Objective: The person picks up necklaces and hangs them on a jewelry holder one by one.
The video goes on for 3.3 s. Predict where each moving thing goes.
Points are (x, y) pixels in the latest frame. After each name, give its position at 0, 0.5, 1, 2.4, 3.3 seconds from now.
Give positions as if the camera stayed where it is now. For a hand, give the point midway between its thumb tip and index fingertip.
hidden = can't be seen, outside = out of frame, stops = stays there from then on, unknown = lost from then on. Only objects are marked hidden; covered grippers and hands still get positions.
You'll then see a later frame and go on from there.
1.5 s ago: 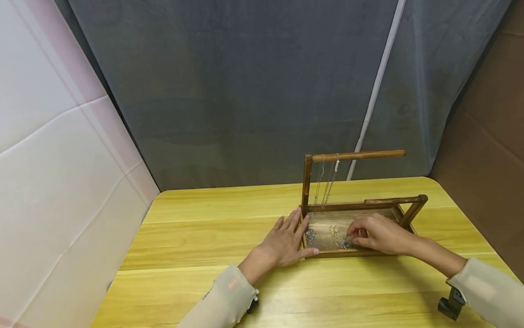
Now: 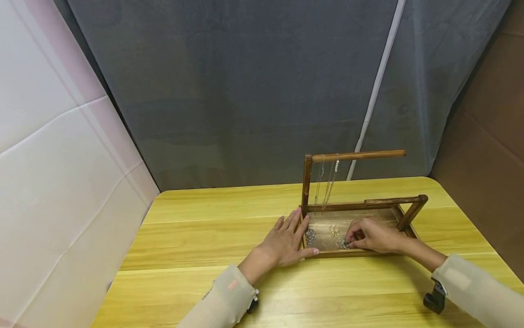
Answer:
silver chain necklace with ring pendant: (344, 244) (345, 243) (345, 243) (350, 229) hidden
right hand: (335, 245) (336, 244) (336, 237) (345, 208) unknown

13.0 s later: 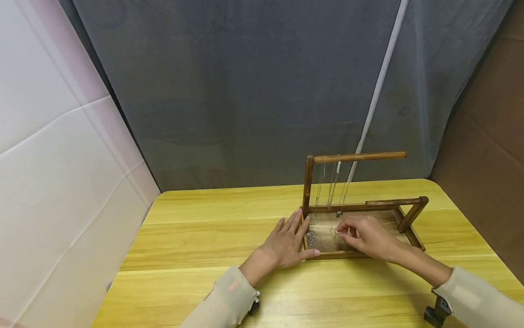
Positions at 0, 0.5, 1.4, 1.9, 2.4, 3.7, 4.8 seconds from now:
right hand: (327, 232) (329, 235) (328, 235) (327, 236) (329, 237) (327, 229) (327, 220)

